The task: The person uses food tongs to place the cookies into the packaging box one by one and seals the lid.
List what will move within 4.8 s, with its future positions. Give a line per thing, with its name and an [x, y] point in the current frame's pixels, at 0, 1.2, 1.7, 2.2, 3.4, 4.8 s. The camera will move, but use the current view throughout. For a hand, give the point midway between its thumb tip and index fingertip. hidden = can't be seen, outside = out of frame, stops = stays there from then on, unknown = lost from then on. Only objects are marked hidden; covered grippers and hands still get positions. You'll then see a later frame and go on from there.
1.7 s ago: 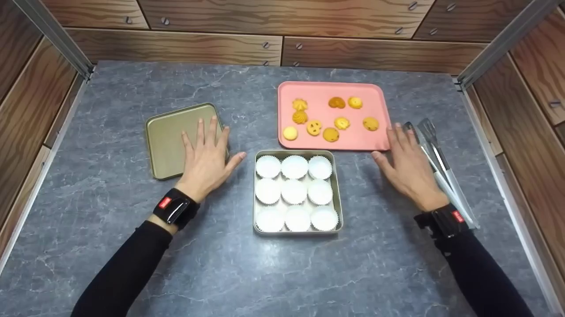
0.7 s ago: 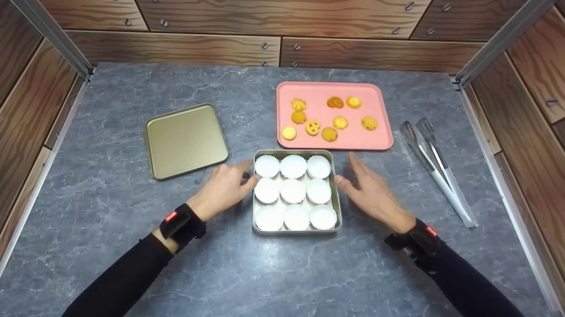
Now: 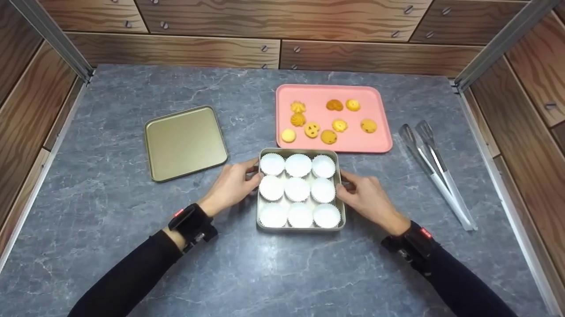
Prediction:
square metal tin with paper cups: [301, 189] [307, 180] stops
metal food tongs: [438, 173] [438, 173] [438, 173] [438, 173] [439, 166] [381, 146]
right hand: [344, 182] [349, 172] [382, 165] [430, 162] [440, 170] [384, 156]

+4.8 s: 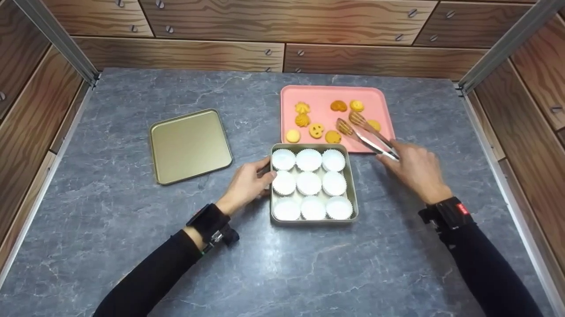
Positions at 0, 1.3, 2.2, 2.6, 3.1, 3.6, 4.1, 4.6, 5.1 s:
metal food tongs: [387, 150] [388, 151] [369, 154] [352, 165] [337, 167] [334, 169] [335, 170] [361, 148] [357, 134]
round yellow swirl cookie: [344, 126] [345, 126] [327, 125] [307, 139] [288, 153] [286, 157] [283, 161] stops
right hand: [389, 159] [388, 155] [375, 160] [359, 168] [343, 174] [338, 176] [340, 176] [367, 156] [364, 144]

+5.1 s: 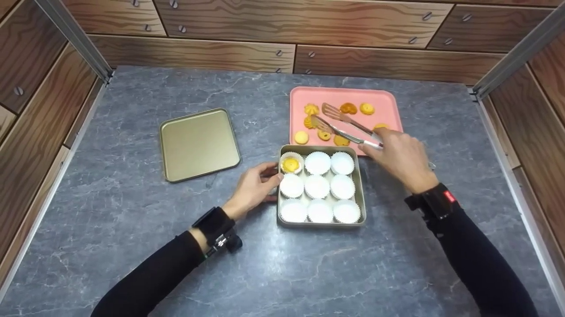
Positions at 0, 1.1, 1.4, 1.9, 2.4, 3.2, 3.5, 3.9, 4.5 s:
metal food tongs: [367, 138] [357, 136] [357, 136] [359, 136] [359, 137] [368, 138] [373, 144] [379, 158] [383, 174]
round golden-brown cookie: [310, 122] [310, 122] [310, 122] [310, 122] [311, 123] [318, 120] [322, 125] [327, 136] [320, 157]
right hand: [373, 148] [362, 147] [363, 148] [364, 149] [363, 147] [375, 151] [377, 155] [384, 169] [384, 184]

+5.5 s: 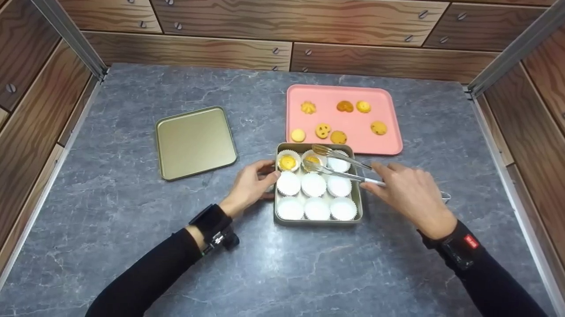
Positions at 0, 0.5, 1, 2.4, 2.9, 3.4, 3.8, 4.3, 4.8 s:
metal food tongs: [371, 175] [371, 173] [369, 149] [351, 122] [349, 122] [352, 124] [357, 125] [351, 126] [352, 128]
right hand: [372, 180] [371, 178] [375, 160] [358, 136] [354, 138] [358, 137] [363, 137] [355, 139] [357, 138]

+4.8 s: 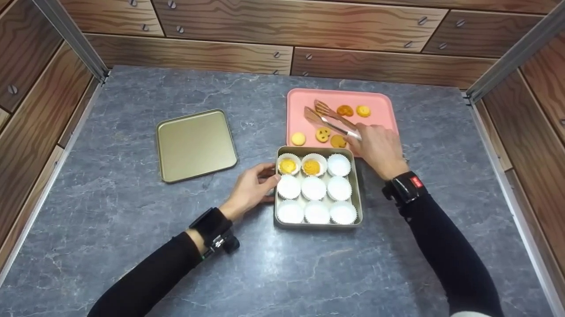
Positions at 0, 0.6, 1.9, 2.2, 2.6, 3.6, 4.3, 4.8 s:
metal food tongs: [352, 132] [360, 132] [360, 135] [361, 138] [372, 137] [362, 135] stops
right hand: [357, 142] [365, 145] [366, 147] [365, 149] [376, 150] [367, 144] [372, 150] [367, 150]

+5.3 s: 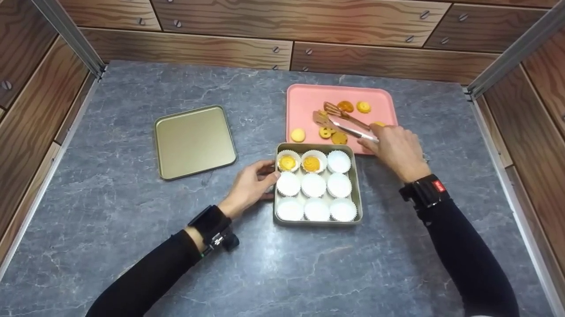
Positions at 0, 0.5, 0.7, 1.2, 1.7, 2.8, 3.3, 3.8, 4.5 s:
metal food tongs: [368, 133] [369, 133] [372, 133] [385, 141] [400, 159] [400, 179] [398, 179] [400, 179] [402, 152]
flower-shaped golden cookie: [322, 114] [324, 114] [325, 114] [334, 116] [342, 130] [341, 156] [340, 162] [337, 167] [337, 167]
right hand: [371, 146] [373, 146] [374, 146] [389, 156] [399, 167] [402, 183] [398, 185] [397, 182] [403, 158]

